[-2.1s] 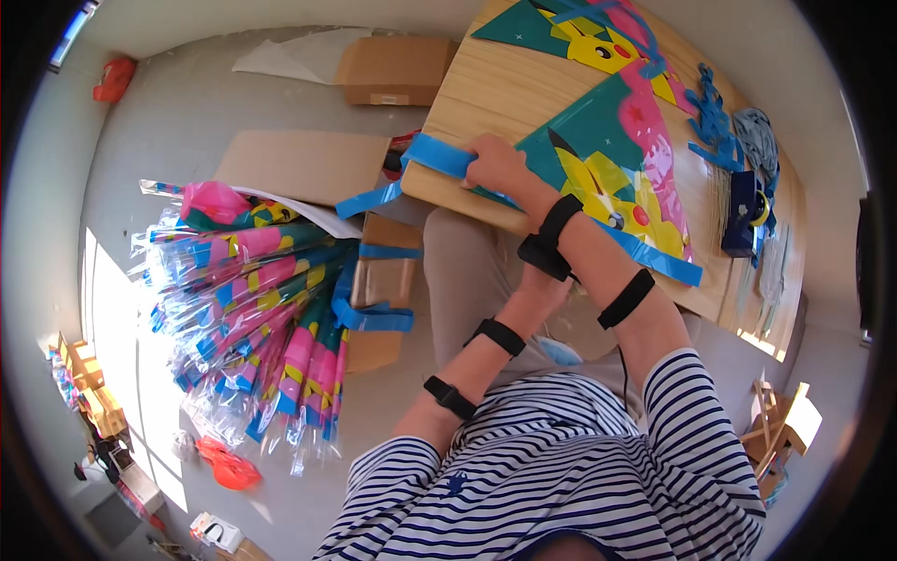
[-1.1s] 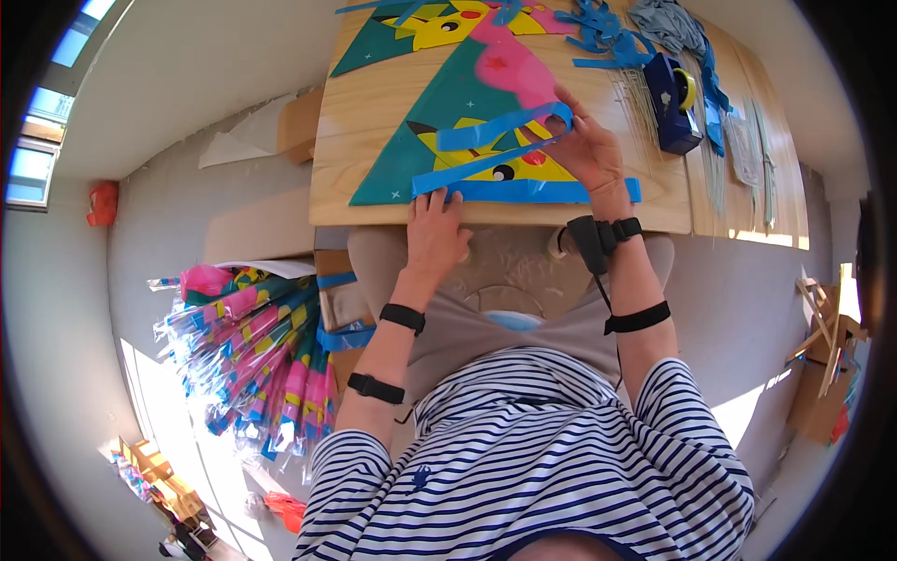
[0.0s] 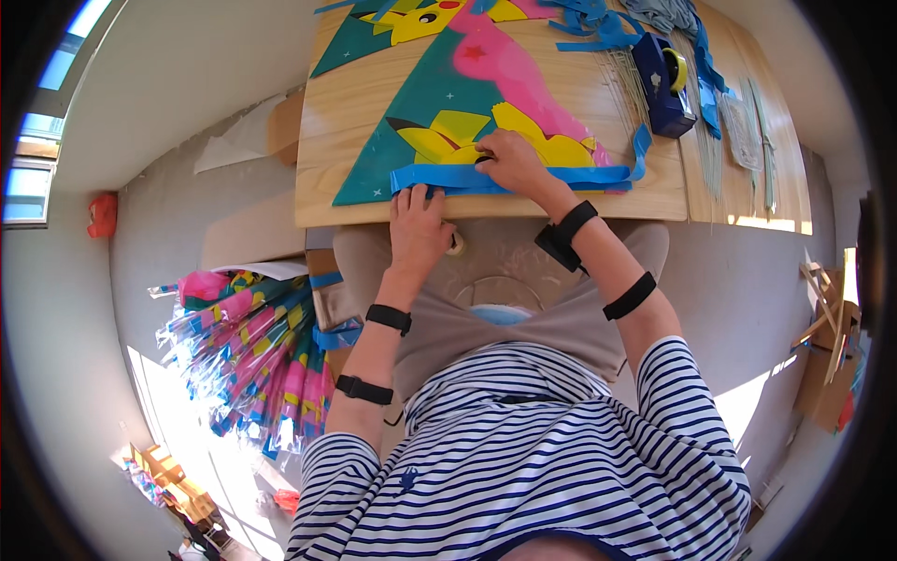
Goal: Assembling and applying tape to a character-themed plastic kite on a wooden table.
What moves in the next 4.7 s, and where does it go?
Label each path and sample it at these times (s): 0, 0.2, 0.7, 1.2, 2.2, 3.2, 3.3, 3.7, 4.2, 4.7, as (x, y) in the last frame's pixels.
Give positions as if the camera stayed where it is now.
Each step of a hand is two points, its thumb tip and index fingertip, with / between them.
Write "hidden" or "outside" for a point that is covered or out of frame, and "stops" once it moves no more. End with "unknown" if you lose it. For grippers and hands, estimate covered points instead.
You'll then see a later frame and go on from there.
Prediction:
left hand: (448, 227)/(440, 191) (448, 227)/(441, 193) (449, 226)/(439, 190) (448, 226)/(440, 189) (415, 230)/(422, 200) (388, 175)/(383, 172) (387, 171)/(380, 171) (401, 166)/(390, 177) (398, 176)/(388, 172) (399, 182)/(393, 177)
right hand: (477, 166)/(481, 151) (456, 177)/(459, 160) (461, 168)/(467, 161) (483, 166)/(485, 155) (496, 182)/(486, 174) stops

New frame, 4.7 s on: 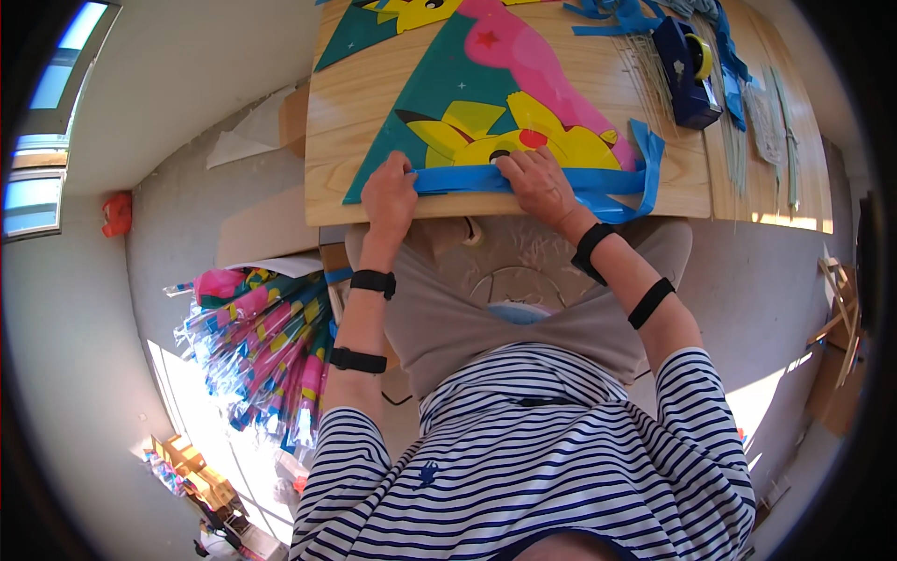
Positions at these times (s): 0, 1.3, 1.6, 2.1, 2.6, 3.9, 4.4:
long blue plastic tail ribbon: (530, 180) (544, 170) (548, 168) (581, 173) (586, 173) (594, 171) (579, 172)
left hand: (412, 176)/(406, 171) (469, 179)/(429, 172) (465, 179)/(429, 173) (462, 178)/(426, 172) (459, 179)/(423, 171) (460, 179)/(425, 173) (471, 177)/(434, 174)
right hand: (514, 176)/(500, 165) (517, 176)/(506, 146) (610, 180)/(605, 158) (687, 186)/(688, 173) (685, 182)/(689, 171) (715, 176)/(715, 170) (696, 138)/(691, 132)

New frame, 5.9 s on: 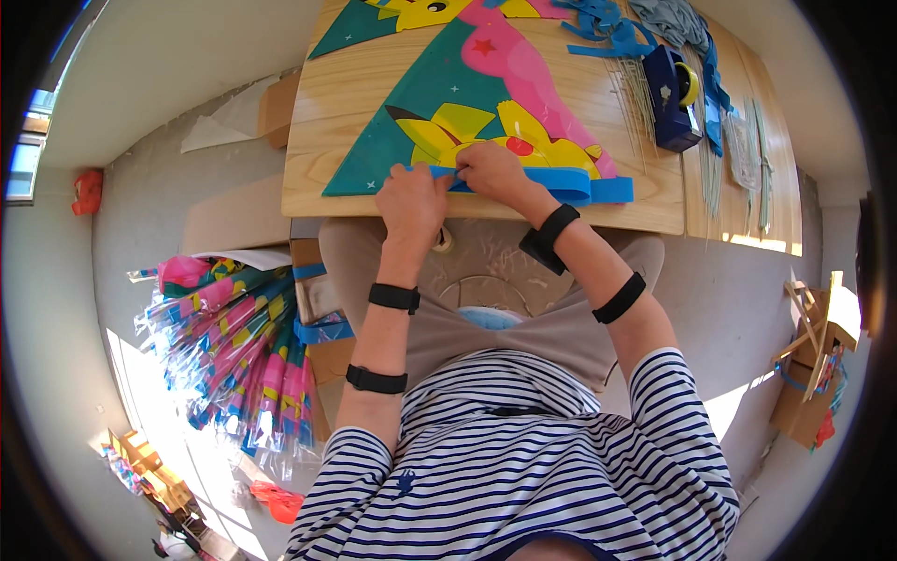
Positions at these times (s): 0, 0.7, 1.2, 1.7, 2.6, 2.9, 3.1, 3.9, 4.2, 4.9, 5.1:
right hand: (463, 172)/(461, 172) (499, 164)/(505, 154) (569, 188)/(572, 172) (576, 201)/(585, 186) (586, 174)/(584, 169) (590, 177)/(580, 171) (590, 181)/(578, 175) (589, 182)/(571, 177) (590, 182)/(572, 177) (584, 180)/(574, 175) (582, 177)/(574, 169)

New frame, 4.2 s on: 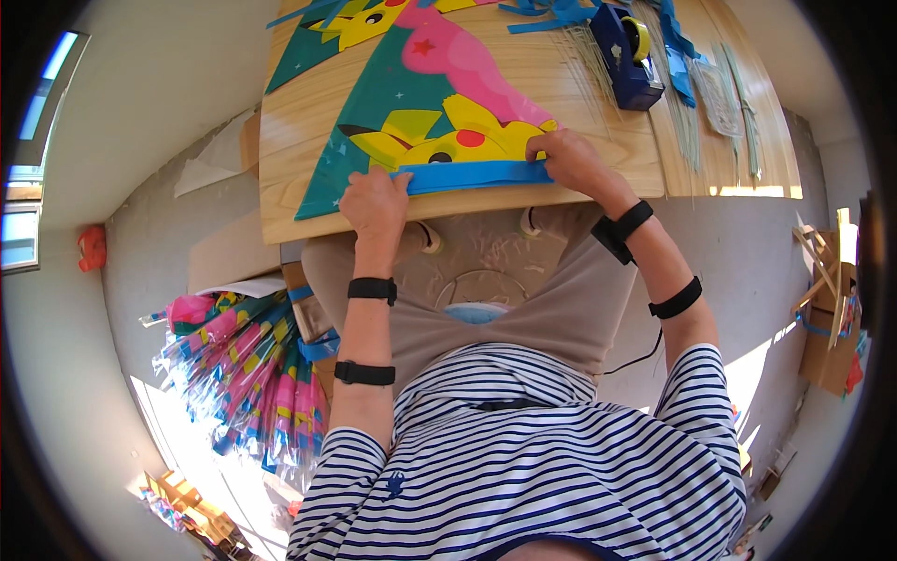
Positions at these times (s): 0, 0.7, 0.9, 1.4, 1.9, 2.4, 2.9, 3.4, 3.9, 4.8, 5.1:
long blue plastic tail ribbon: (476, 174) (478, 172) (479, 173) (472, 175) (474, 174) (475, 174) (470, 167) (466, 146) (467, 144) hidden hidden
left hand: (407, 177)/(378, 183) (411, 183)/(377, 184) (411, 183)/(377, 183) (409, 185)/(376, 182) (411, 194)/(408, 187) (407, 199)/(407, 193) (409, 197)/(409, 188) (399, 162)/(402, 156) (400, 158)/(400, 151) stops
right hand: (553, 160)/(534, 158) (548, 159)/(536, 155) (544, 156)/(534, 149) (538, 186)/(532, 175) (539, 186)/(532, 173) (527, 187)/(532, 176) (531, 170)/(530, 168) (529, 149)/(528, 145) (531, 145)/(516, 131) stops

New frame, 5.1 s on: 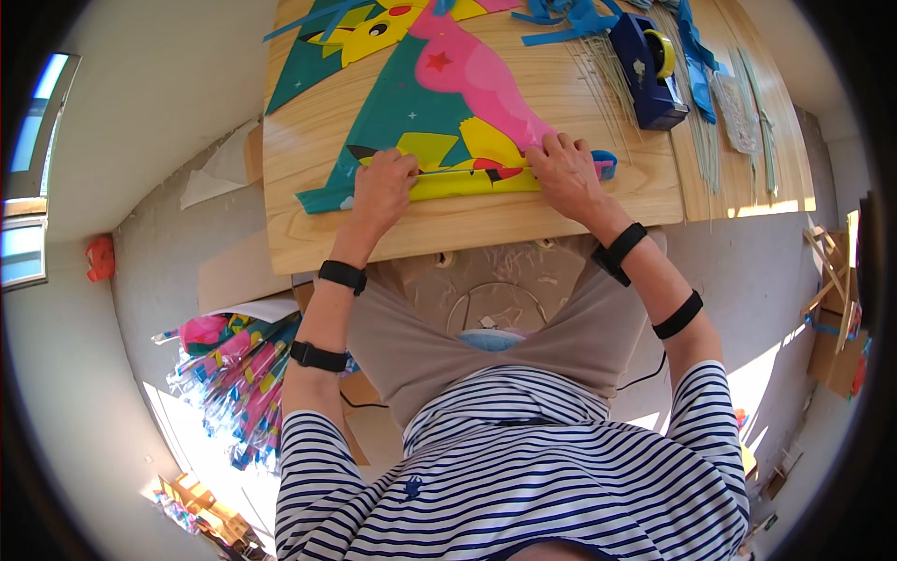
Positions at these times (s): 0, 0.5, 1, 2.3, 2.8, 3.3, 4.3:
teal and pink Pikachu plastic kite: (440, 130) (439, 132) (439, 130) (435, 152) (428, 155) (439, 152) (436, 152)
left hand: (414, 178)/(415, 175) (414, 175)/(413, 173) (399, 175)/(397, 168) (418, 194)/(420, 192) (436, 259)/(420, 209) (365, 267)/(336, 223) (465, 253)/(449, 196)
right hand: (546, 169)/(533, 154) (474, 216)/(468, 169) (460, 227)/(464, 166) (459, 244)/(456, 188) (460, 253)/(456, 189) unknown

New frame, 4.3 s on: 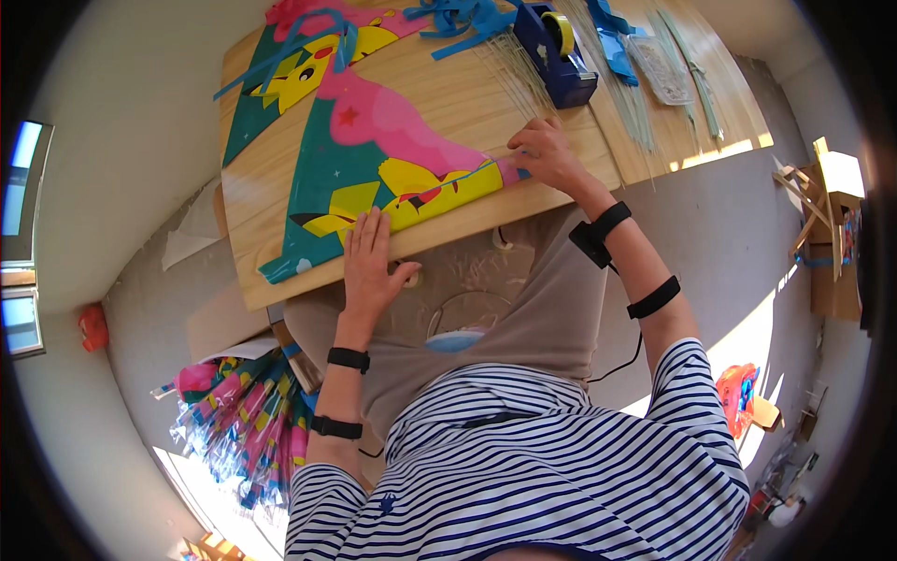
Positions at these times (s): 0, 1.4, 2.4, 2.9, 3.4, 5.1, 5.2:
right hand: (515, 159)/(513, 147) (419, 258)/(405, 204) (426, 257)/(406, 205) (475, 173)/(469, 170) (471, 171)/(470, 166) (636, 160)/(634, 160) (634, 155)/(632, 156)

